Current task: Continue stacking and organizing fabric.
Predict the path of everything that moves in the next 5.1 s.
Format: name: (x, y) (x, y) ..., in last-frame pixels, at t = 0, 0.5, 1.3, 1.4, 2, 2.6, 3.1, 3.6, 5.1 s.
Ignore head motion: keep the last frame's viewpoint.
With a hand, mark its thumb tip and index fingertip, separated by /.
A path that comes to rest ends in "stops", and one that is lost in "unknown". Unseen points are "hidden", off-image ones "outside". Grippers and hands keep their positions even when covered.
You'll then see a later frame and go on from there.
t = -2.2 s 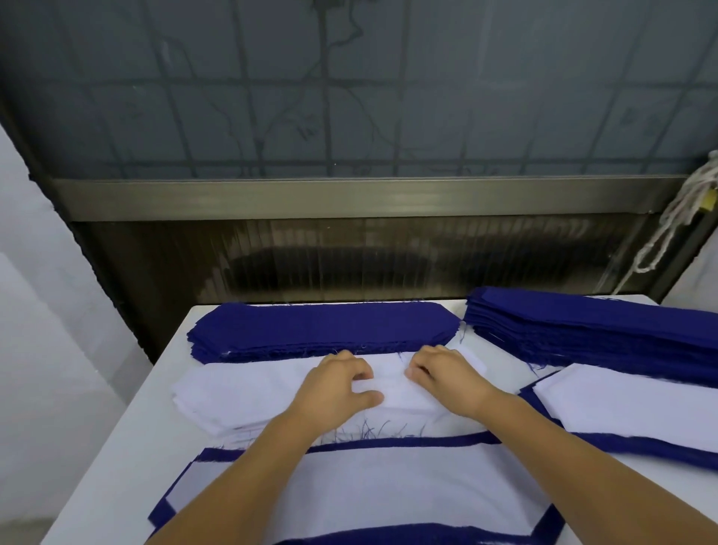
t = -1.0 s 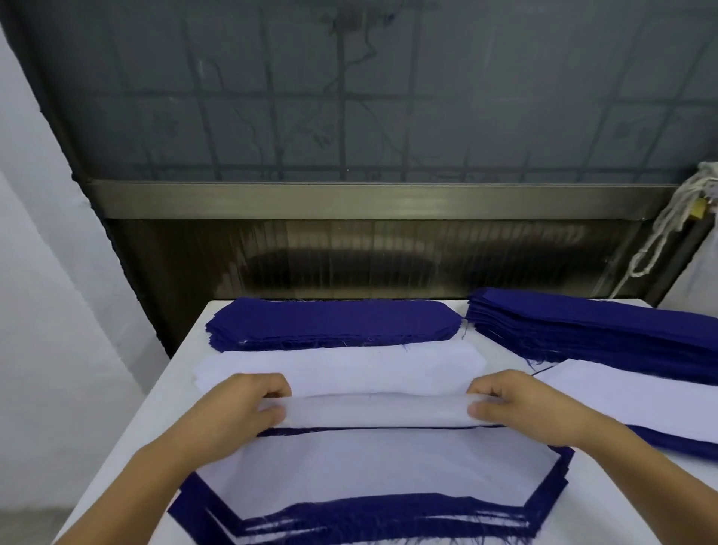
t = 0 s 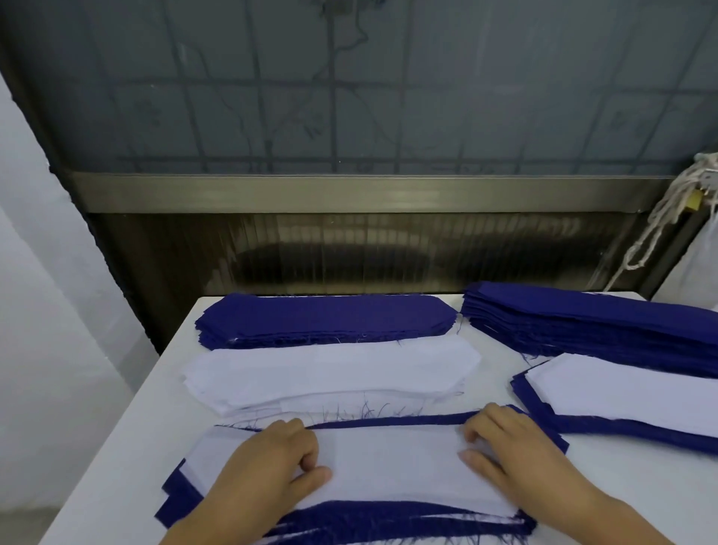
white fabric piece: (368, 463) (381, 448) (381, 448) (381, 448) (381, 448) (381, 448) (381, 448) (381, 448) hidden
blue fabric piece: (331, 314) (331, 314) (339, 311) (340, 313) (349, 313) (344, 316) (361, 369) (373, 374) (376, 459)
left hand: (331, 468)/(304, 470) (330, 381)/(326, 382) (365, 326)/(359, 314) (365, 324)/(358, 313) (352, 319)/(353, 317) (296, 317)/(302, 315) (274, 362)/(288, 359) (258, 375)/(271, 368) (337, 449)/(320, 458)
right hand: (459, 451)/(461, 441) (433, 359)/(430, 353) (399, 312)/(401, 319) (400, 309)/(401, 320) (395, 317)/(393, 320) (401, 319)/(395, 319) (447, 365)/(440, 365) (484, 366)/(475, 362) (431, 466)/(438, 460)

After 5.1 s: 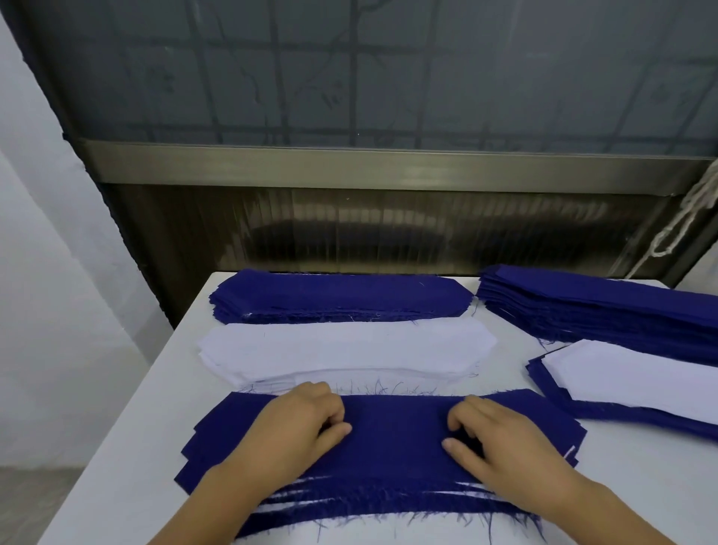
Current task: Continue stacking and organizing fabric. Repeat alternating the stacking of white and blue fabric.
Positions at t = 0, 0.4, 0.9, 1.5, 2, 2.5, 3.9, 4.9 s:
blue fabric piece: (342, 292) (342, 292) (342, 292) (352, 290) (355, 289) (350, 293) (394, 453) (397, 445)
left hand: (351, 424)/(334, 432) (318, 405)/(306, 412) (353, 302)/(354, 292) (368, 297)/(362, 289) (311, 288)/(316, 288) (273, 307)/(278, 299) (291, 479)/(279, 470) (391, 355)/(385, 343)
right hand: (445, 444)/(453, 439) (480, 408)/(494, 415) (414, 304)/(414, 301) (417, 291)/(418, 297) (416, 299)/(414, 300) (447, 318)/(445, 321) (508, 480)/(509, 474) (431, 351)/(436, 350)

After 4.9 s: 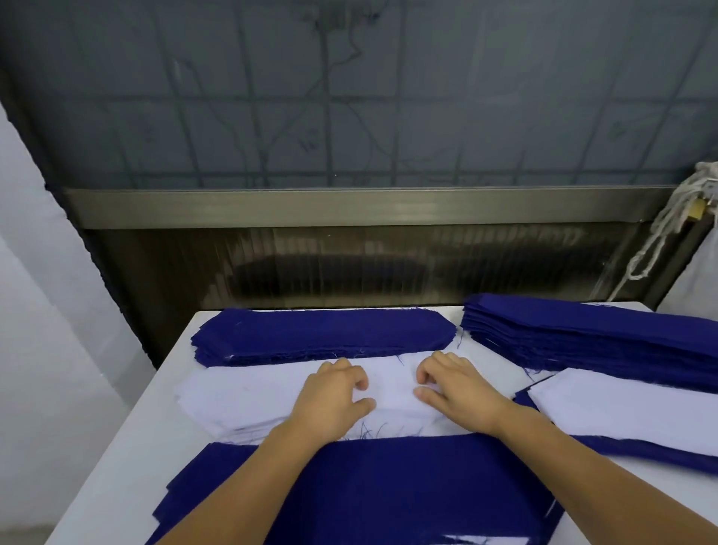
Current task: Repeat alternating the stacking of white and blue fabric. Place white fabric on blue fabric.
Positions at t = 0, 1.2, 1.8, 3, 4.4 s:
white fabric piece: (342, 388) (347, 381) (371, 429) (372, 485) (366, 495)
white fabric piece: hidden hidden (331, 389) (331, 389) (354, 384)
left hand: (375, 394)/(369, 381) (286, 377)/(289, 383) (274, 421)/(278, 429) (329, 500)/(316, 495) (342, 378)/(344, 384)
right hand: (415, 388)/(420, 387) (422, 375)/(421, 380) (472, 417)/(472, 423) (451, 500)/(456, 477) (408, 386)/(410, 385)

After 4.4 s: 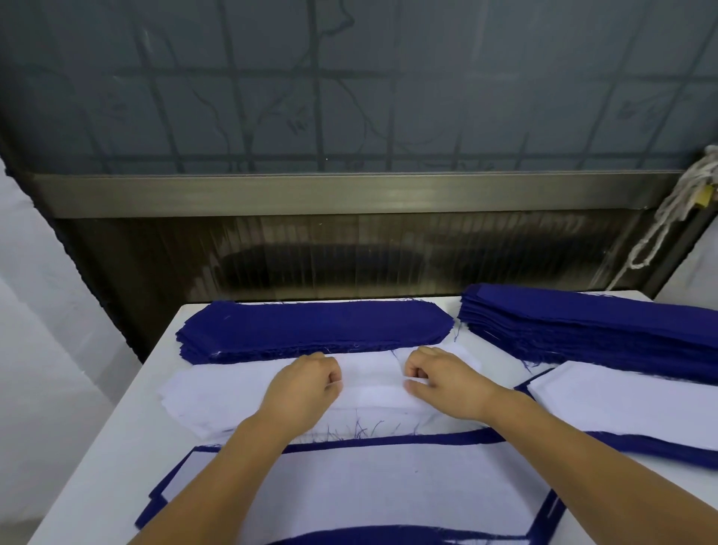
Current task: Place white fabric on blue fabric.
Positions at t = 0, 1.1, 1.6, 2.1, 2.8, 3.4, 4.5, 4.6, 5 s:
white fabric piece: (348, 380) (360, 406) (360, 480) (363, 486) (373, 467) stops
blue fabric piece: (320, 324) (320, 324) (320, 324) (320, 324) (320, 324) (320, 324) (331, 320) stops
left hand: (336, 375)/(338, 381) (240, 412)/(247, 412) (234, 509)/(241, 517) (268, 517)/(247, 507) (330, 339)/(334, 330) (343, 337)/(345, 322) (342, 318)/(342, 323) (343, 320)/(340, 322) (308, 325)/(312, 323)
right hand: (404, 382)/(407, 381) (491, 401)/(476, 408) (491, 510)/(470, 508) (475, 506)/(462, 473) (399, 335)/(396, 334) (388, 328)/(392, 328) (377, 335)/(395, 330) (380, 340)/(392, 332) (396, 324)/(393, 323)

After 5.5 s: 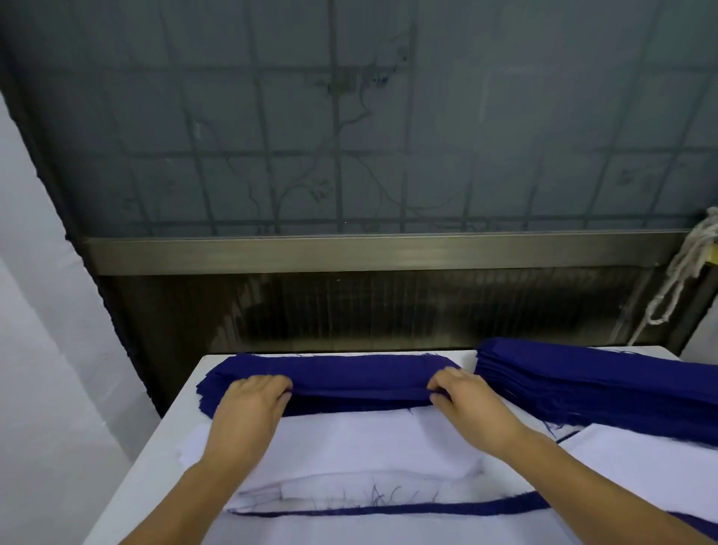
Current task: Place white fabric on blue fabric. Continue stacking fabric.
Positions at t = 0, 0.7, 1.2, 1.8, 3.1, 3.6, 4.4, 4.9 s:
blue fabric piece: (350, 380) (384, 443) (389, 540) outside outside stops
left hand: (288, 396)/(294, 391) (254, 483)/(264, 471) outside outside (368, 389)/(366, 377) (370, 380)/(369, 377) (381, 382)/(365, 381) (366, 371)/(363, 368)
right hand: (431, 389)/(424, 387) (524, 452)/(509, 451) outside outside (401, 383)/(401, 383) (403, 375)/(400, 383) (398, 370)/(410, 381) (389, 383)/(402, 384)

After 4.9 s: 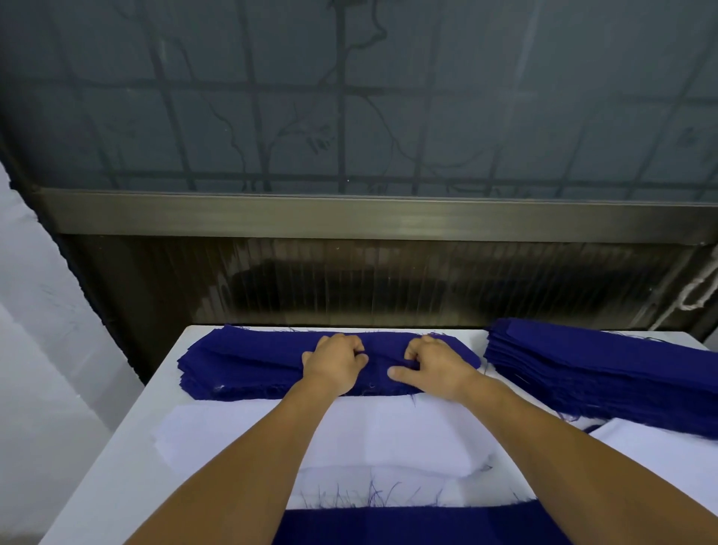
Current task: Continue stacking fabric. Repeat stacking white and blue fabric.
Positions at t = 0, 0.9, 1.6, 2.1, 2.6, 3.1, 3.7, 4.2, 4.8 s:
blue fabric piece: (342, 358) (372, 468) outside outside outside stops
white fabric piece: (342, 434) (342, 434) (342, 434) (342, 434) (342, 434) (349, 436) (353, 433) (343, 418) (372, 466)
left hand: (366, 350)/(362, 346) (269, 460)/(281, 449) outside outside (330, 476)/(330, 472) (385, 452)/(372, 431) (365, 411)/(366, 401) (233, 424)/(246, 426) (226, 468)/(228, 481)
right hand: (391, 365)/(405, 366) (493, 479)/(489, 485) outside outside (456, 460)/(459, 458) (422, 422)/(433, 432) (407, 434)/(426, 419) (440, 422)/(431, 406) (523, 455)/(515, 467)

